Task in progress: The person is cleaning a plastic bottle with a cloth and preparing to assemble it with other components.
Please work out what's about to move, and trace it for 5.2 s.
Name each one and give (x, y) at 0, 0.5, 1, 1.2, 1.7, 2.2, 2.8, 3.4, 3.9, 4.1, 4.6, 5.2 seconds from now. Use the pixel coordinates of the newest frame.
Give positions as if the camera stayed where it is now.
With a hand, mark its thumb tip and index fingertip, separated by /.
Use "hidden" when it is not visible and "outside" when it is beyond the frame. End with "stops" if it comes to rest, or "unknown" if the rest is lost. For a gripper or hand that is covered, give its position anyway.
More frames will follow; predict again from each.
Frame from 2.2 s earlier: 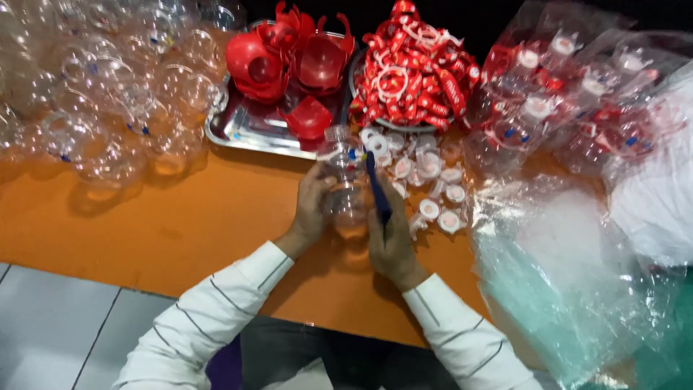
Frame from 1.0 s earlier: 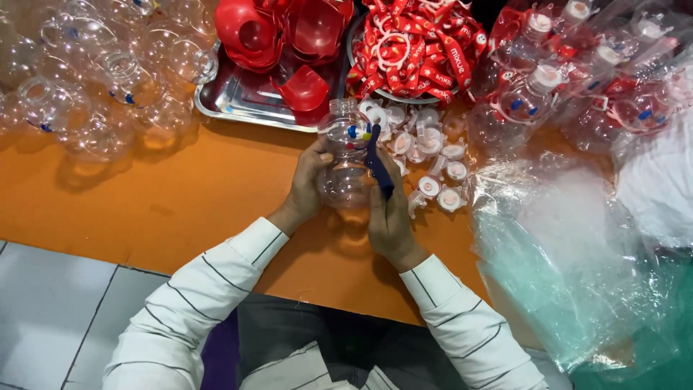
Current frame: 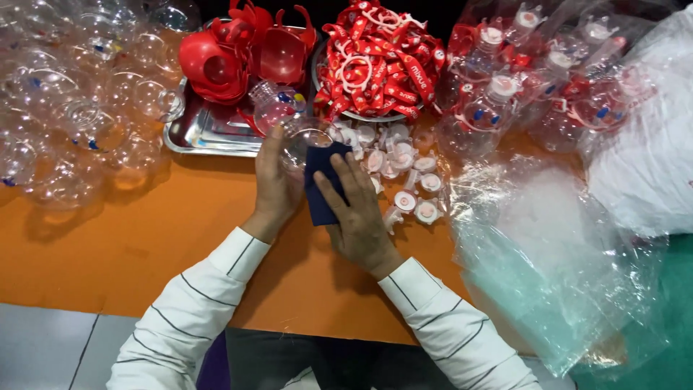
clear snowman-shaped plastic bottle: (292, 130) (329, 169) (323, 163) (325, 164) (326, 163) (325, 162) (299, 142) (307, 147) (302, 150) (309, 153) (292, 142) (305, 150)
dark blue cloth: (324, 180) (362, 178) (336, 191) (333, 193) (366, 177) (353, 183) (327, 191) (321, 198) (353, 170) (360, 178) (345, 196) (356, 191)
left hand: (278, 128)/(295, 119) (319, 171)/(330, 161) (321, 168)/(325, 151) (316, 167)/(327, 156) (322, 174)/(324, 144) (330, 184)/(314, 140) (285, 153)/(313, 128) (299, 162)/(316, 144) (285, 157)/(314, 141) (311, 167)/(306, 132) (312, 163)/(285, 123) (317, 171)/(299, 133)
right hand: (323, 211)/(314, 172) (368, 193)/(359, 158) (337, 218)/(325, 181) (327, 219)/(329, 178) (335, 210)/(357, 163) (342, 208)/(353, 163) (323, 222)/(314, 185) (318, 230)/(302, 193) (348, 198)/(355, 156) (352, 209)/(347, 195) (360, 197)/(343, 215) (370, 208)/(353, 201)

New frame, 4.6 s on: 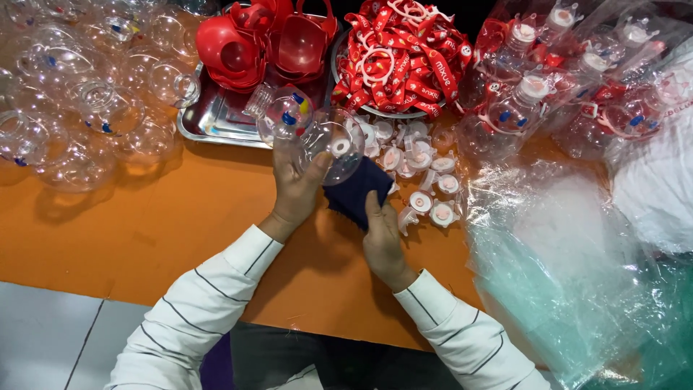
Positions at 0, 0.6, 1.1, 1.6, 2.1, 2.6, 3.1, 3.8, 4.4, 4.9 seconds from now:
clear snowman-shaped plastic bottle: (309, 133) (321, 142) (341, 171) (360, 172) (347, 167) (356, 176) (351, 171) (347, 170) (357, 176) (357, 168)
dark blue cloth: (358, 192) (370, 187) (375, 173) (400, 181) (380, 183) (380, 190) (383, 191) (383, 192) (358, 205) (366, 209)
left hand: (328, 156)/(302, 113) (332, 165)/(315, 124) (366, 203)/(355, 151) (363, 184)/(356, 151) (344, 167)/(343, 134) (347, 179)/(354, 137) (350, 183)/(346, 130) (328, 156)/(350, 145) (339, 160)/(360, 150) (355, 177)/(331, 120)
right hand: (374, 194)/(356, 211) (383, 205)/(366, 198) (378, 200)/(371, 160) (363, 194)/(392, 160) (370, 191)/(373, 165) (349, 216)/(349, 169) (350, 212)/(375, 170) (335, 228)/(381, 162) (402, 197)/(357, 170) (415, 143)/(350, 158)

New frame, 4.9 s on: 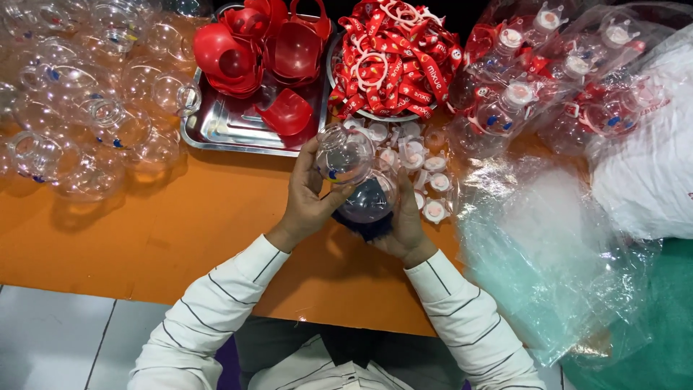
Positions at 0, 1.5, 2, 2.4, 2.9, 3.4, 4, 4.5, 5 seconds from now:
clear snowman-shaped plastic bottle: (355, 177) (355, 166) (352, 166) (352, 161) (354, 164) (356, 151) (348, 155) (343, 170) (355, 164)
dark blue cloth: (364, 213) (385, 178) (375, 187) (361, 192) (384, 181) (382, 187) (364, 194) (377, 194) (383, 187)
left hand: (353, 186)/(330, 133) (363, 222)/(364, 168) (371, 208)/(340, 152) (360, 206)/(345, 156) (354, 201)/(349, 152) (315, 161)/(335, 137) (307, 151)/(344, 149) (326, 147)/(351, 159) (343, 187)/(346, 151)
right hand: (407, 154)/(348, 167) (377, 187)/(383, 159) (366, 195)/(366, 181) (337, 215)/(341, 191) (366, 202)/(382, 154) (348, 205)/(387, 166) (342, 211)/(367, 175) (329, 227)/(375, 167) (336, 216)/(382, 164)

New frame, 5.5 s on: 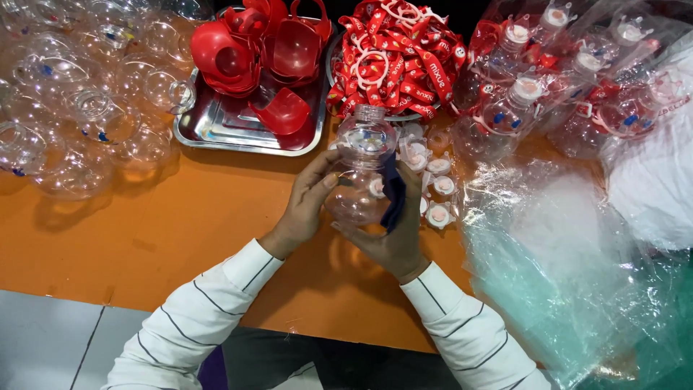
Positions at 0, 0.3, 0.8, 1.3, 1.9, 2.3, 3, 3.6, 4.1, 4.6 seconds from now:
clear snowman-shaped plastic bottle: (363, 167) (348, 176) (350, 183) (351, 175) (350, 175) (342, 164) (340, 163) (334, 158) (335, 162) (340, 172)
dark blue cloth: (393, 194) (371, 202) (387, 189) (382, 195) (382, 196) (339, 204) (345, 202) (344, 196) (343, 200) (371, 179)
left hand: (333, 173)/(349, 151) (346, 190)/(350, 154) (343, 193)/(360, 170) (357, 186)/(363, 168) (360, 200)/(359, 170) (314, 164)/(347, 157) (309, 163)/(347, 154) (299, 156)/(331, 150) (304, 158)/(338, 152) (313, 162)/(347, 153)
right hand: (344, 225)/(381, 167) (362, 226)/(372, 185) (399, 209)/(392, 192) (363, 207)/(380, 181) (367, 204)/(376, 178) (318, 234)/(331, 193) (331, 221)/(340, 187) (336, 223)/(332, 188) (330, 223)/(328, 190) (379, 202)/(370, 167)

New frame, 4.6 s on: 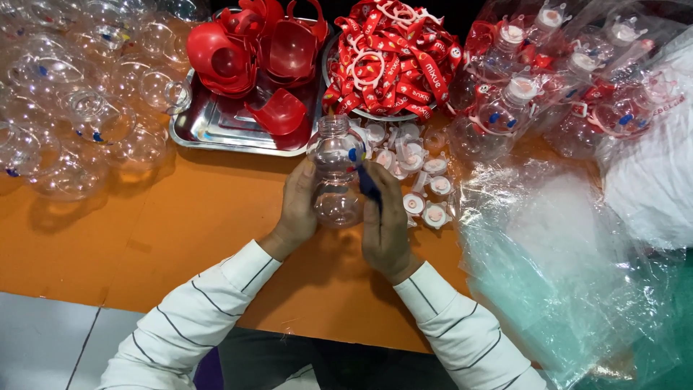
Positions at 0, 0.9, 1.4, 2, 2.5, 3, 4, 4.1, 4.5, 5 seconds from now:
clear snowman-shaped plastic bottle: (337, 172) (336, 169) (325, 154) (336, 172) (336, 170) (329, 165) (343, 165) (340, 168) (339, 164) (324, 153)
dark blue cloth: (367, 180) (358, 188) (335, 201) (367, 186) (365, 192) (368, 192) (349, 202) (358, 191) (350, 194) (341, 195)
left hand: (309, 162)/(343, 154) (309, 163)/(338, 156) (295, 149)/(326, 147) (327, 188)/(341, 157) (319, 179)/(337, 158) (301, 165)/(330, 145) (316, 166)/(343, 156) (309, 167)/(340, 153) (314, 165)/(339, 151) (293, 148)/(324, 138)
right hand: (376, 202)/(367, 167) (326, 219)/(356, 166) (327, 228)/(314, 201) (329, 233)/(363, 167) (324, 230)/(361, 166) (336, 220)/(370, 164) (337, 234)/(338, 186) (347, 223)/(351, 178) (322, 230)/(340, 182) (318, 230)/(324, 195)

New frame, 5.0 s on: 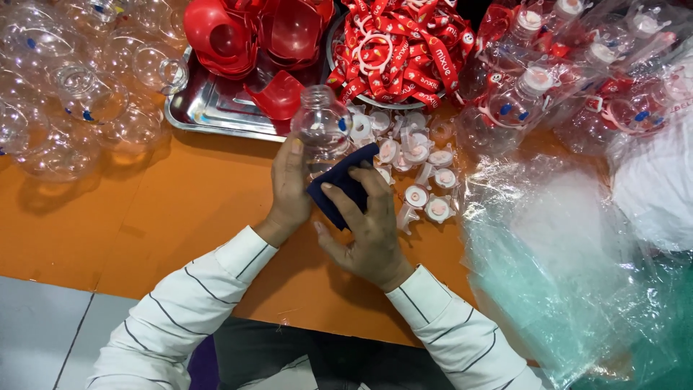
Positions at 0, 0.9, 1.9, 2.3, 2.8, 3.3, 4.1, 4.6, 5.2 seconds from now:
clear snowman-shaped plastic bottle: (325, 141) (336, 159) (340, 151) (340, 159) (324, 147) (319, 143) (323, 142) (322, 140) (315, 137)
dark blue cloth: (342, 185) (368, 180) (350, 181) (368, 177) (362, 179) (337, 221) (349, 206) (343, 212) (349, 203)
left hand: (293, 134)/(326, 125) (311, 156)/(338, 147) (313, 152)/(341, 142) (326, 167)/(341, 144) (314, 161)/(322, 130) (316, 170)/(294, 115) (317, 165)/(310, 119) (311, 160)/(304, 116) (300, 149)/(301, 115)
right hand: (317, 221)/(324, 185) (344, 201)/(367, 159) (342, 210)/(333, 180) (322, 222)/(366, 153) (323, 207)/(348, 171) (325, 199)/(331, 219) (326, 200)/(335, 182) (327, 203)/(334, 189) (349, 194)/(355, 192)

